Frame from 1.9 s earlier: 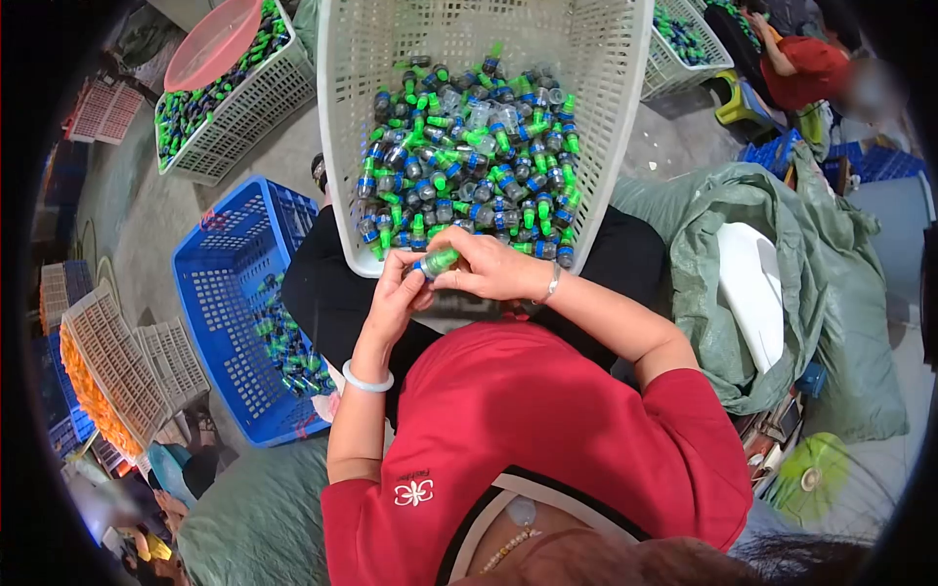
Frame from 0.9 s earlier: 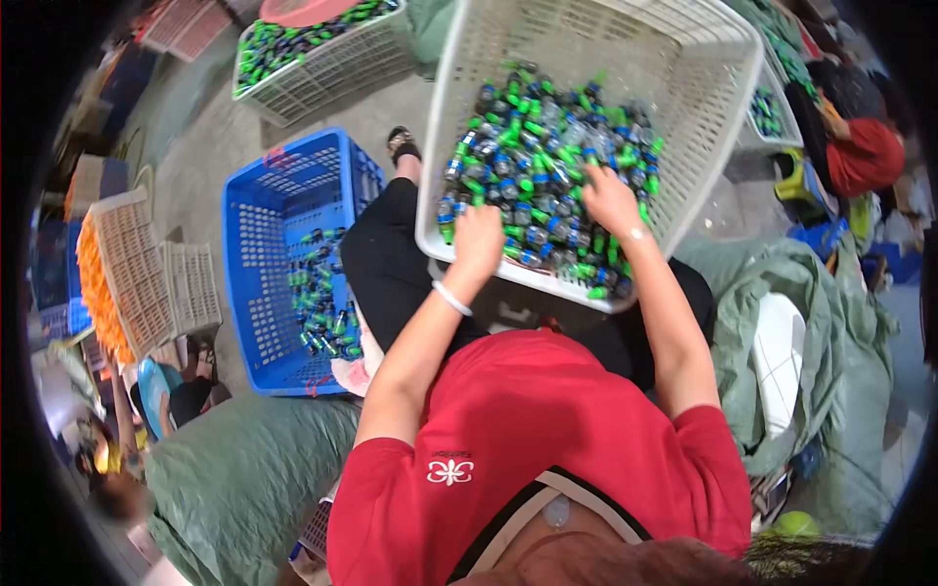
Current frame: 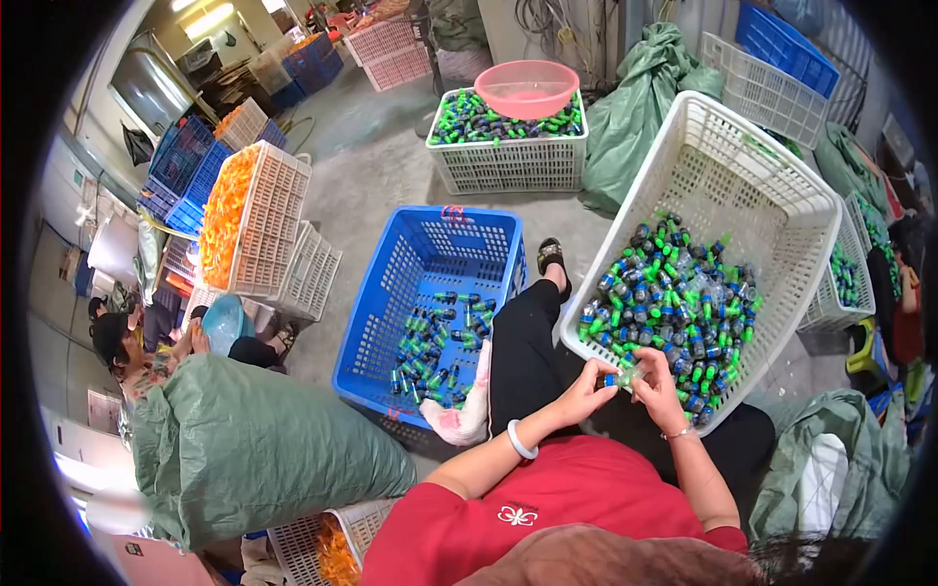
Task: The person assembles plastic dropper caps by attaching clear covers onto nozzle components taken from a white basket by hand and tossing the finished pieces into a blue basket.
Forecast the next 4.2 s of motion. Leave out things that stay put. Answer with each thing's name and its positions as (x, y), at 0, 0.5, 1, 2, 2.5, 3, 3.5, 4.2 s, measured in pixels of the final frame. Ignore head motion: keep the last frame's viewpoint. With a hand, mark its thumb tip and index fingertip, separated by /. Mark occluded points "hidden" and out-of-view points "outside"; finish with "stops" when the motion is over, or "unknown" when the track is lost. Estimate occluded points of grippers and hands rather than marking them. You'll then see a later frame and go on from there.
green and blue nozzle: (616, 381) (574, 388) (572, 383) hidden hidden hidden hidden hidden
clear plastic cover: (635, 375) (586, 380) (584, 386) hidden hidden hidden hidden hidden
green and blue nozzle: hidden hidden hidden hidden (657, 295) (636, 346) (624, 347) (578, 328)
clear plastic cover: hidden hidden hidden (700, 285) (699, 315) (647, 345) (633, 350) (588, 330)
left hand: (615, 384)/(613, 374) (575, 390)/(570, 376) (566, 385)/(569, 378) (626, 303)/(630, 290) (655, 300)/(658, 288) (634, 327)/(632, 338) (616, 324)/(618, 327) (566, 315)/(566, 311)
right hand: (632, 379)/(633, 364) (586, 381)/(583, 376) (573, 397)/(580, 379) (697, 294)/(703, 285) (698, 316)/(703, 311) (654, 328)/(653, 339) (634, 347)/(638, 345) (647, 331)/(653, 316)

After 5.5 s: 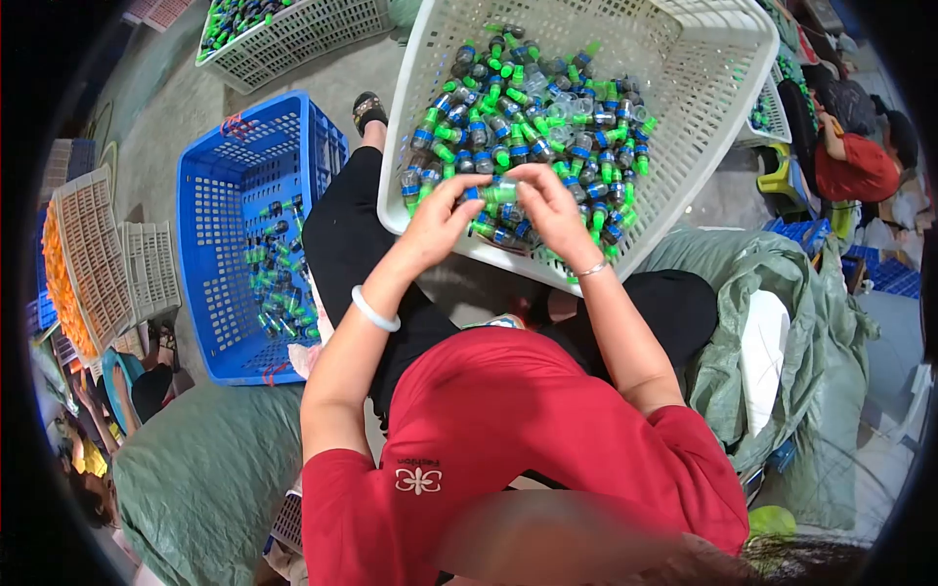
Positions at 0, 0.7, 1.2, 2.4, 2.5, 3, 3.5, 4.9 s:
green and blue nozzle: (485, 193) (464, 249) hidden hidden hidden hidden hidden hidden
clear plastic cover: (507, 192) (482, 250) hidden hidden hidden hidden hidden hidden
green and blue nozzle: hidden hidden hidden (502, 220) (509, 223) (500, 231) (306, 223) hidden
clear plastic cover: hidden hidden hidden (519, 214) (520, 217) (513, 227) (311, 211) hidden
left hand: (480, 199)/(479, 186) (471, 260)/(466, 234) (301, 235)/(286, 221) (508, 231)/(499, 210) (516, 230)/(504, 204) (490, 224)/(493, 222) (325, 230)/(308, 216) (459, 200)/(454, 203)
right hand: (528, 183)/(521, 172) (477, 246)/(482, 255) (520, 181)/(519, 168) (523, 215)/(523, 207) (526, 211)/(525, 210) (514, 245)/(512, 212) (568, 120)/(560, 100) (490, 220)/(498, 196)

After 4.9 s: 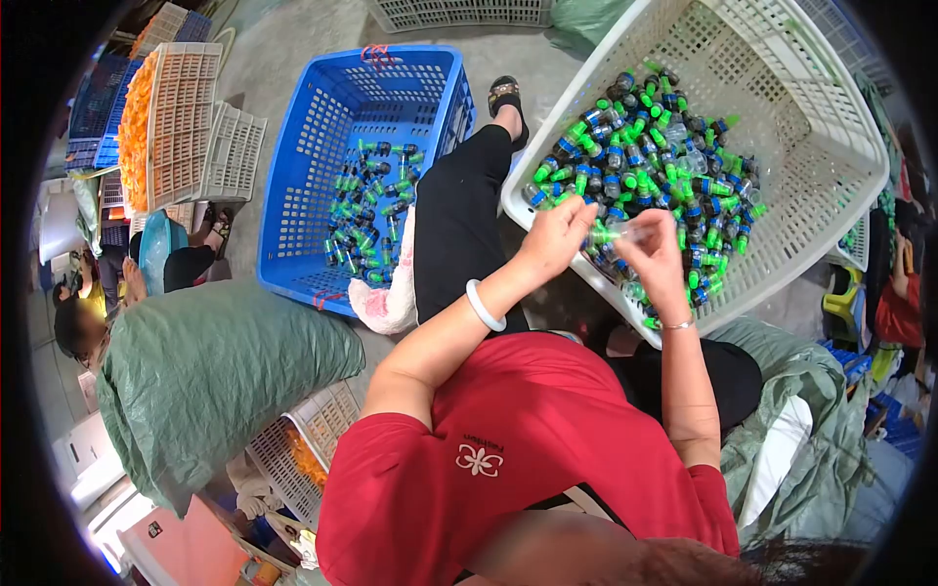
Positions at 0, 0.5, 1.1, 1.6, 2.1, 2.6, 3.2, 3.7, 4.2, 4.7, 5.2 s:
green and blue nozzle: (595, 231) (598, 223) (575, 266) hidden hidden hidden hidden hidden hidden hidden hidden
clear plastic cover: (627, 233) (610, 250) (587, 272) hidden hidden hidden hidden hidden hidden hidden hidden
green and blue nozzle: hidden hidden hidden hidden hidden (571, 207) (593, 217) (603, 249) (583, 264) (556, 254) hidden
clear plastic cover: hidden hidden hidden hidden hidden hidden (619, 212) (616, 250) (596, 269) (574, 256) hidden
left hand: (593, 212)/(585, 212) (599, 223)/(595, 205) (571, 239)/(577, 218) (468, 193)/(469, 178) (590, 180)/(585, 154) (565, 202)/(565, 198) (588, 217)/(590, 205) (604, 262)/(609, 235) (576, 273)/(580, 253) (546, 263)/(546, 238) (396, 185)/(387, 169)
right hand: (615, 241)/(629, 222) (605, 240)/(603, 240) (567, 281)/(574, 262) (669, 157)/(681, 146) (682, 177)/(682, 170) (671, 191)/(670, 173) (625, 219)/(630, 201) (617, 248)/(617, 246) (589, 284)/(600, 263) (576, 268)/(588, 254) (643, 231)/(658, 214)

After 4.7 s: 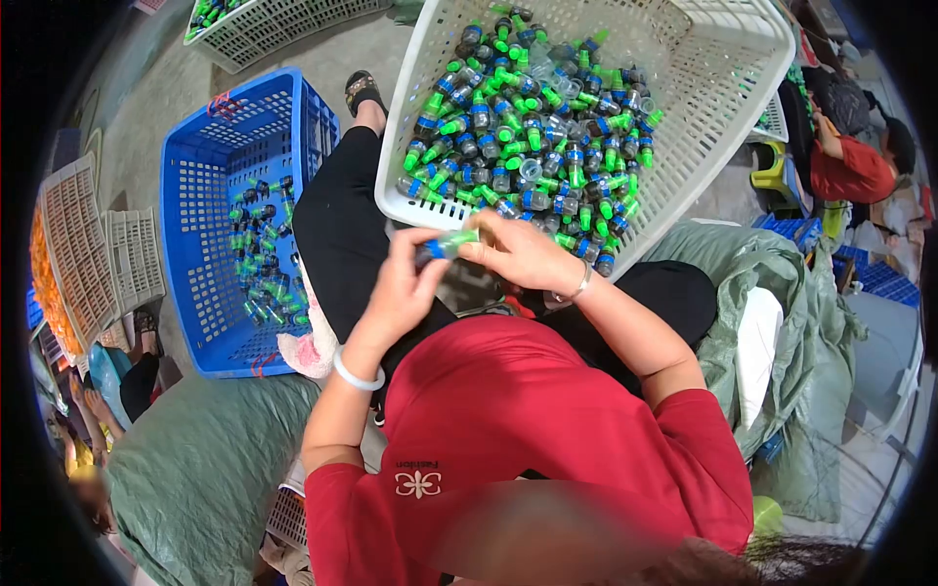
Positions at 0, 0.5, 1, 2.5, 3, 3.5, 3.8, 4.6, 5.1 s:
clear plastic cover: (531, 170) (531, 170) (527, 187) (490, 231) hidden hidden hidden hidden hidden
green and blue nozzle: hidden hidden hidden hidden hidden hidden (506, 193) (530, 223) (518, 250)
clear plastic cover: hidden hidden hidden hidden hidden (593, 163) (551, 190) (556, 222) (533, 250)
left hand: (435, 260)/(426, 234) (274, 233)/(260, 221) (450, 167)/(455, 141) (464, 253)/(463, 218) (311, 234)/(299, 217) (470, 179)/(474, 160) (497, 205)/(489, 184) (523, 240)/(516, 209) (514, 265)/(522, 231)
right hand: (469, 252)/(477, 231) (533, 182)/(543, 159) (526, 197)/(535, 174) (489, 235)/(493, 227) (645, 109)/(648, 96) (588, 168)/(599, 146) (550, 198)/(553, 177) (551, 235)/(549, 208) (529, 230)/(527, 254)

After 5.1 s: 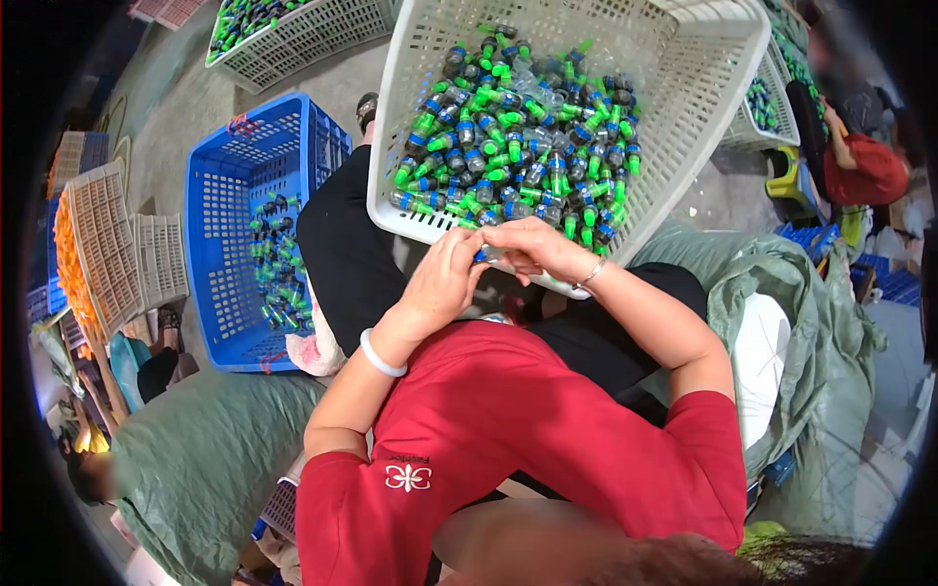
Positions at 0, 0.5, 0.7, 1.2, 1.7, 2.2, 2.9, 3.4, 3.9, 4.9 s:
green and blue nozzle: hidden hidden hidden hidden hidden (417, 161) (417, 206) (416, 219) (424, 245) hidden
clear plastic cover: hidden hidden hidden hidden hidden hidden (435, 189) (428, 212) (437, 240) hidden
left hand: (479, 268)/(480, 234) (288, 258)/(277, 244) (387, 207)/(385, 192) (457, 119)/(466, 95) (457, 120)/(464, 110) (411, 169)/(411, 149) (416, 215)/(416, 197) (418, 233)/(416, 211) (425, 257)/(418, 227) (437, 188)/(432, 164)
right hand: (489, 234)/(493, 259) (505, 92)/(523, 73) (464, 117)/(480, 90) (468, 177)/(477, 160) (509, 167)/(512, 152) (521, 156)/(519, 143) (435, 191)/(444, 166) (423, 221)/(434, 204) (433, 227)/(438, 245) (510, 173)/(514, 164)

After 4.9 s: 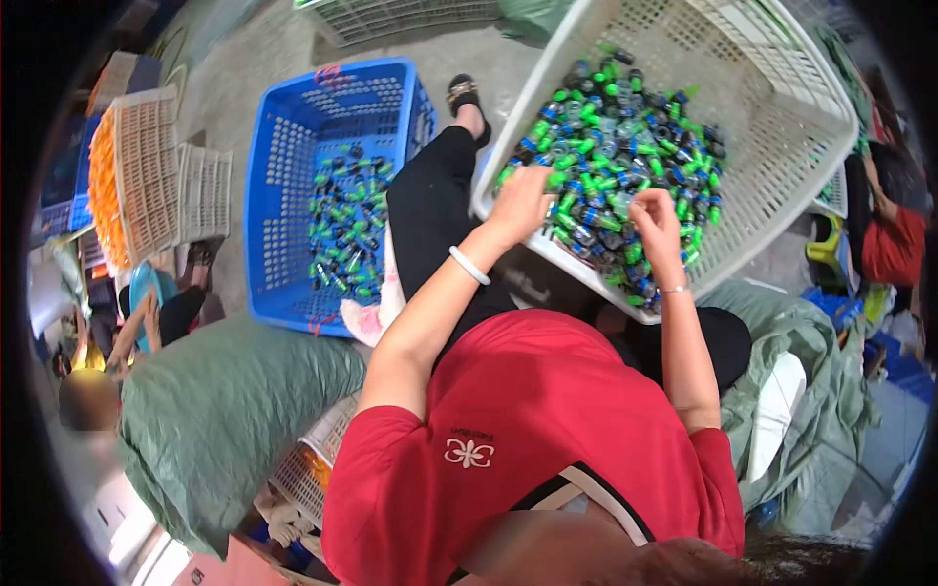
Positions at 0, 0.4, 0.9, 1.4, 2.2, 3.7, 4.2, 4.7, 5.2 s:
green and blue nozzle: (551, 182) (563, 212) (557, 224) (556, 251) (490, 240) hidden hidden hidden hidden
clear plastic cover: (639, 209) (579, 206) (576, 227) (570, 253) (508, 237) hidden hidden hidden hidden
white and pink cloth: (374, 315) (374, 315) (374, 315) (374, 315) (374, 315) hidden (407, 168) (424, 131) (434, 134)
left hand: (550, 197)/(552, 173) (561, 225)/(560, 200) (552, 234)/(548, 212) (555, 262)/(561, 232) (474, 243)/(467, 225) (406, 225)/(398, 214) (414, 181)/(409, 172) (418, 134)/(420, 140) (526, 195)/(526, 181)
right hand: (625, 203)/(629, 195) (595, 209)/(592, 198) (579, 231)/(579, 219) (568, 243)/(569, 263) (508, 255)/(508, 225) (559, 271)/(562, 260) (561, 269)/(563, 259) (568, 265)/(571, 255) (601, 126)/(614, 113)

